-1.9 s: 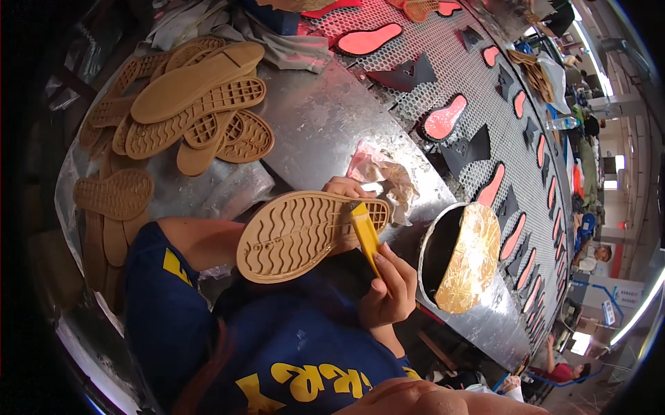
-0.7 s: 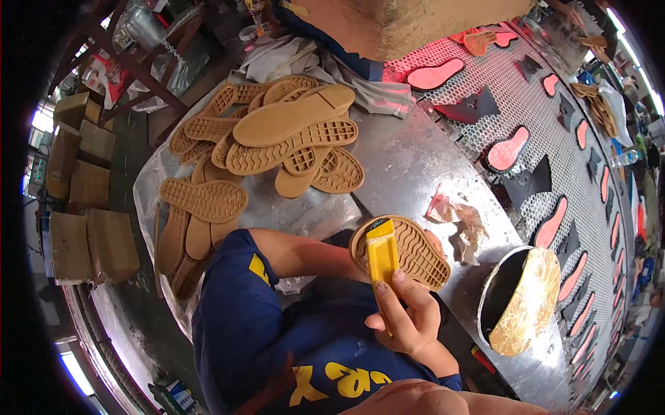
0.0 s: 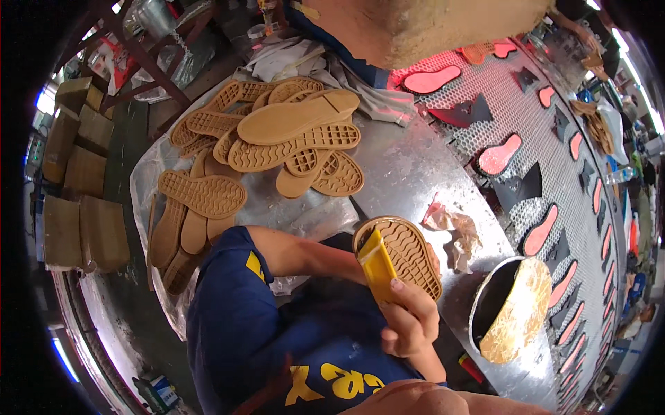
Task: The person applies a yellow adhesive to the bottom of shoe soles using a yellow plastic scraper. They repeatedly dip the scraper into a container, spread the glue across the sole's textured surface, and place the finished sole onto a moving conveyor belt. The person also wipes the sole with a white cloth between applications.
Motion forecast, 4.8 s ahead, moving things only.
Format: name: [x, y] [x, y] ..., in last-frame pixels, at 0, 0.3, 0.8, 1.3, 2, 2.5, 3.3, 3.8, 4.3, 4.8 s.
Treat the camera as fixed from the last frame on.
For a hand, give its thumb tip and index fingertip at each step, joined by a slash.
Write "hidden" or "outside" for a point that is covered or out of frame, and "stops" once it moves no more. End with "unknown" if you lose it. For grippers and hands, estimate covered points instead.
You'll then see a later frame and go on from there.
tan rubber shoe sole: [401, 257] [421, 242] [463, 294] [466, 295] [463, 305] [557, 288] [589, 137] stops
yellow plastic glue scraper: [379, 270] [465, 268] [489, 277] [433, 303] [489, 291] [506, 340] [505, 339] [494, 338] [495, 341] [496, 344]
tan rubber shoe sole: [297, 116] [297, 116] [297, 116] [297, 116] [297, 116] [297, 116] [305, 120] [311, 117] [371, 177] [434, 194]
left hand: [419, 288]/[440, 259] [412, 290]/[442, 261] [420, 280]/[452, 283] [438, 262]/[458, 283] [442, 257]/[465, 277] [529, 221]/[532, 235] [376, 191]/[379, 155] [310, 170]/[294, 139] [428, 241]/[442, 243] [435, 221]/[436, 200]
right hand: [378, 331]/[389, 302] [459, 296]/[474, 297] [480, 298]/[484, 292] [440, 320]/[440, 320] [490, 306]/[497, 300] [513, 352]/[517, 348] [507, 353]/[513, 350] [495, 341]/[498, 338] [495, 344]/[497, 342] [496, 349]/[500, 346]

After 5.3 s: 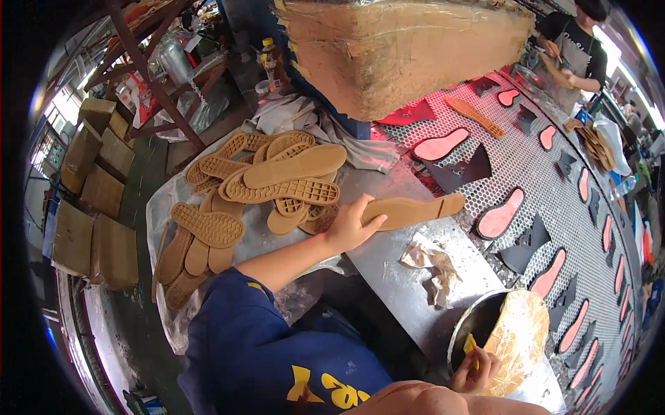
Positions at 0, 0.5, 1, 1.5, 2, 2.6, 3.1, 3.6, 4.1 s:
tan rubber shoe sole: [405, 212] [405, 214] [407, 215] [408, 218] [355, 226] [337, 254] [344, 261] [343, 263] [333, 273]
left hand: [384, 218]/[375, 204] [382, 220]/[374, 204] [381, 220]/[374, 204] [378, 228]/[376, 212] [348, 220]/[347, 203] [281, 260]/[310, 237] [289, 275]/[313, 250] [292, 267]/[312, 246] [290, 288]/[312, 242]

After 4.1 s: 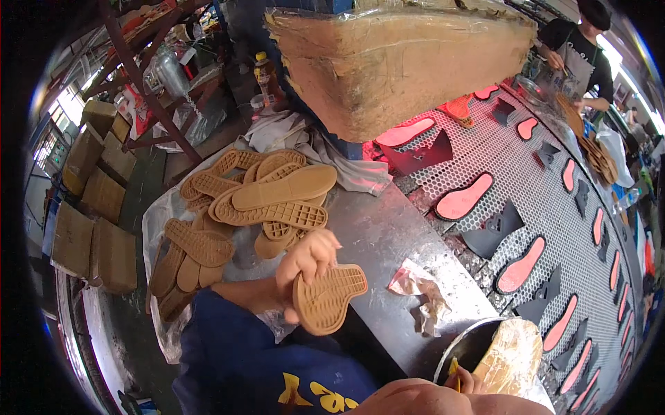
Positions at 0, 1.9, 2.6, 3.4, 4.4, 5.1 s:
yellow plastic glue scraper: [455, 371] [460, 384] [459, 388] [462, 393] [461, 399] [465, 405]
tan rubber shoe sole: [329, 295] [380, 228] [386, 239] [400, 251] [402, 257] [434, 375]
left hand: [291, 323]/[309, 279] [375, 237]/[399, 248] [384, 250]/[406, 258] [395, 270]/[412, 271] [396, 276]/[402, 289] [413, 388]/[437, 384]
right hand: [460, 373]/[467, 365] [461, 388]/[465, 379] [460, 391]/[464, 384] [463, 394]/[468, 387] [459, 399]/[465, 394] [468, 409]/[471, 405]

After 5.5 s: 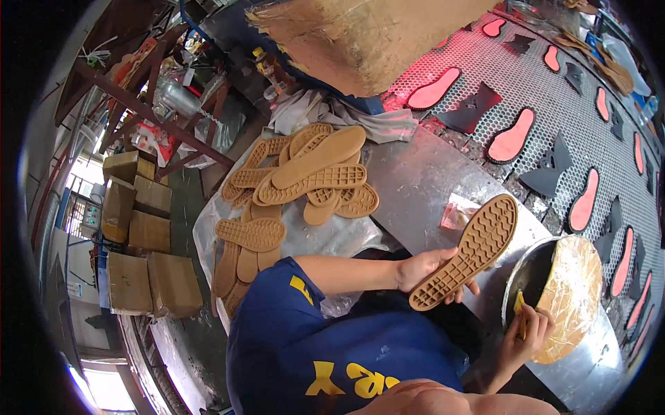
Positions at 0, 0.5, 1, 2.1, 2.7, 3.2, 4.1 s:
yellow plastic glue scraper: [519, 312] [522, 317] [524, 320] [526, 327] [527, 330] [530, 333] [533, 341]
tan rubber shoe sole: [467, 254] [470, 264] [472, 264] [477, 271] [478, 272] [481, 277] [488, 284]
left hand: [454, 246]/[480, 271] [458, 262]/[477, 281] [460, 263]/[480, 281] [466, 266]/[486, 284] [470, 267]/[488, 284] [472, 270]/[490, 287] [479, 279]/[495, 294]
right hand: [523, 316]/[526, 309] [525, 319]/[529, 312] [526, 322]/[531, 314] [529, 329]/[533, 321] [530, 332]/[535, 325] [532, 335]/[537, 326] [535, 341]/[541, 333]

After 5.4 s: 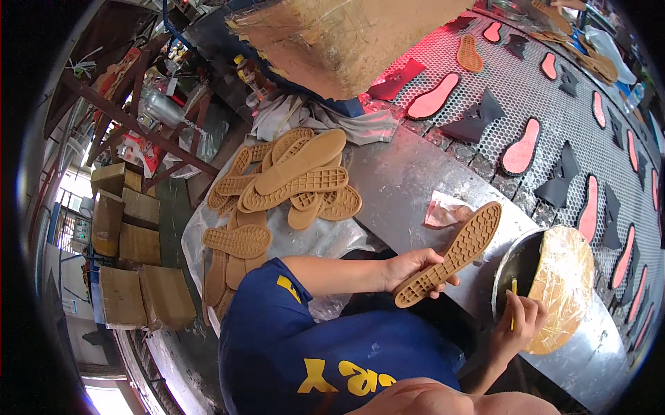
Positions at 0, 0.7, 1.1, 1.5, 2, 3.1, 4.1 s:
yellow plastic glue scraper: [513, 299] [516, 304] [514, 300] [512, 303] [548, 310] [492, 297] [439, 315]
tan rubber shoe sole: [452, 256] [453, 265] [458, 262] [459, 255] [475, 271] [470, 274] [468, 267]
left hand: [439, 257]/[459, 267] [445, 253]/[467, 277] [440, 252]/[465, 275] [443, 248]/[469, 262] [450, 277]/[477, 284] [447, 263]/[471, 290] [460, 249]/[487, 272]
right hand: [512, 302]/[514, 296] [514, 313]/[516, 306] [508, 306]/[514, 299] [510, 305]/[514, 301] [552, 327]/[556, 314] [476, 311]/[496, 304] [418, 338]/[448, 322]

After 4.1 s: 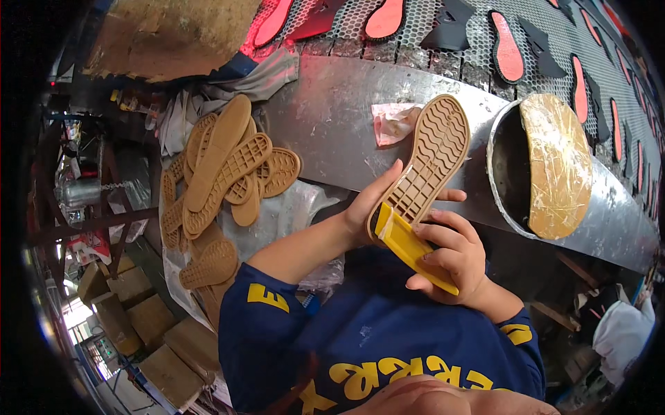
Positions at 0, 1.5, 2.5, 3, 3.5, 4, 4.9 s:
yellow plastic glue scraper: [412, 247] [508, 183] [468, 202] [408, 213] [355, 236] [355, 240] [476, 138]
tan rubber shoe sole: [421, 171] [398, 189] [388, 205] [383, 201] [387, 190] [393, 190] [409, 157]
left hand: [399, 155]/[448, 167] [422, 218]/[424, 146] [428, 216]/[420, 164] [404, 196]/[404, 148] [429, 187]/[418, 147] [425, 193]/[424, 158] [376, 144]/[434, 175]
right hand: [401, 284]/[426, 251] [515, 195]/[514, 188] [457, 231]/[475, 207] [396, 254]/[414, 223] [355, 279]/[361, 247] [370, 286]/[373, 253] [487, 165]/[489, 152]

